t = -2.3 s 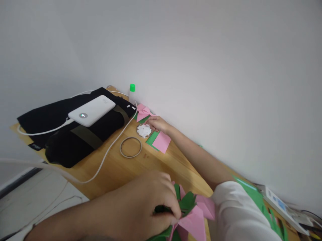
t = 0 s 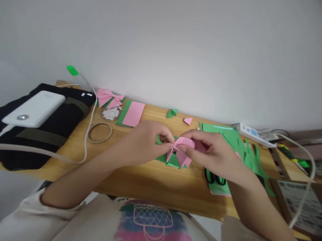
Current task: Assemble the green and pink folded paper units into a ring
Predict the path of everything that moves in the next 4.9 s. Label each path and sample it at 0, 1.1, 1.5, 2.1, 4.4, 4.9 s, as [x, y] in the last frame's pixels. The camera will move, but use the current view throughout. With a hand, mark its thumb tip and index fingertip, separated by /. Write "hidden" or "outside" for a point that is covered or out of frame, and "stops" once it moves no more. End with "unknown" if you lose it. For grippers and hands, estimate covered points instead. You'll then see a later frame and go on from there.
left hand: [170, 144]/[173, 151] [180, 140]/[175, 153] [181, 144]/[174, 154] [177, 145]/[172, 153] stops
right hand: [180, 147]/[177, 152] [187, 143]/[184, 150] [186, 145]/[184, 151] [188, 146]/[184, 150] [190, 148]/[187, 152] [189, 149]/[187, 151]

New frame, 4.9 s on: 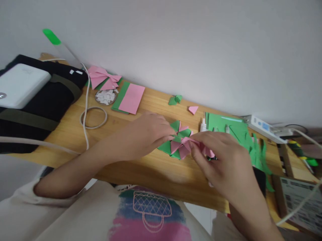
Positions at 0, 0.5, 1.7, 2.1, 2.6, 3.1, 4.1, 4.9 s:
green and pink origami ring: [177, 140] [177, 141] [178, 144] [178, 145] [178, 146] stops
left hand: [174, 137]/[168, 148] [180, 135]/[172, 148] [181, 132]/[167, 143] [179, 132]/[166, 143] [178, 133]/[167, 146] [178, 131]/[165, 143] [176, 131]/[163, 140] [176, 138]/[172, 144]
right hand: [192, 143]/[189, 146] [193, 143]/[190, 147] [193, 139]/[189, 146] [194, 138]/[189, 146] [190, 140]/[185, 146] [188, 139]/[184, 145] stops

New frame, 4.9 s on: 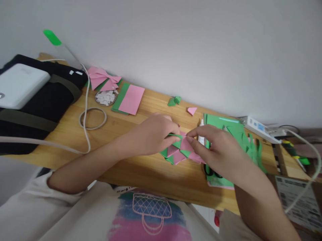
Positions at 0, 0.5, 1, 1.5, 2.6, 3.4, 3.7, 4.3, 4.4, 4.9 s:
left hand: [176, 138]/[172, 144] [179, 150]/[176, 152] [177, 152]/[175, 156] [178, 152]/[176, 157] [181, 152]/[176, 159] [180, 153]/[174, 159] [179, 150]/[178, 155] [179, 148]/[177, 155] [178, 147]/[176, 154] [178, 148]/[171, 152]
right hand: [190, 137]/[188, 147] [189, 146]/[186, 150] [187, 150]/[185, 155] [187, 150]/[186, 156] [187, 150]/[186, 157] [186, 149]/[186, 157] [188, 149]/[186, 158] [186, 149]/[186, 159] [185, 149]/[185, 158] [188, 144]/[188, 154]

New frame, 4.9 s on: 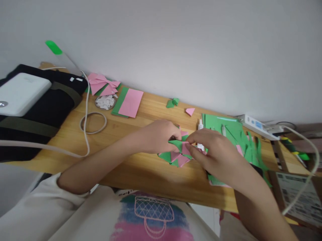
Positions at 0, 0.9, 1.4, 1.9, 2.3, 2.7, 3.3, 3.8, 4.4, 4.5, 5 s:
green and pink origami ring: [177, 147] [177, 123] [162, 129] [161, 133] [164, 137] stops
left hand: [178, 148]/[171, 152] [179, 128]/[173, 132] [155, 146]/[154, 149] [157, 148]/[154, 152] [165, 155]/[158, 160] [165, 152]/[159, 156] [165, 149]/[162, 148] [161, 149]/[159, 148] [160, 150]/[156, 154] [164, 152]/[158, 154] [166, 153]/[162, 155]
right hand: [187, 143]/[188, 153] [227, 130]/[215, 126] [196, 153]/[191, 150] [175, 166]/[177, 164] [170, 160]/[171, 156] [172, 158]/[168, 157] [172, 153]/[170, 155] [172, 150]/[172, 156] [170, 150]/[172, 159] [171, 150]/[172, 158] [173, 152]/[173, 157]

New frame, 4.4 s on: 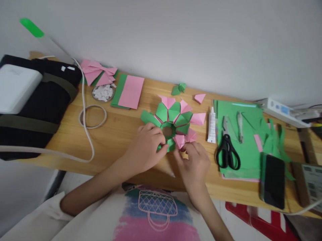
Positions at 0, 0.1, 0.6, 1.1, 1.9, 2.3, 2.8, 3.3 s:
left hand: [167, 144]/[162, 148] [170, 146]/[164, 149] [173, 148]/[168, 149] [173, 147]/[169, 147] [141, 115]/[141, 117] [139, 111]/[142, 111] [141, 113]/[145, 114] [141, 112]/[143, 114]
right hand: [178, 144]/[179, 153] [179, 144]/[179, 153] [181, 145]/[181, 151] [183, 145]/[181, 153] [225, 128]/[220, 126] [195, 112]/[198, 116] [195, 116]/[202, 122] [194, 128]/[197, 130]

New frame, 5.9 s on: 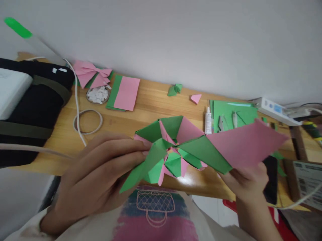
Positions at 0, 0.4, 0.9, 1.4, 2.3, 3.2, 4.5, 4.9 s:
green and pink origami ring: [175, 149] [173, 145] [168, 144] [166, 137] [169, 133] stops
pink rectangular paper sheet: [127, 93] [127, 93] [127, 93] [127, 93] [127, 93] [127, 93] [138, 89] [202, 124]
left hand: [139, 162]/[151, 159] [148, 148]/[154, 147] [148, 139]/[151, 141] [154, 124]/[151, 127] [139, 107]/[138, 102] [133, 111]/[131, 108] [112, 65]/[119, 80] unknown

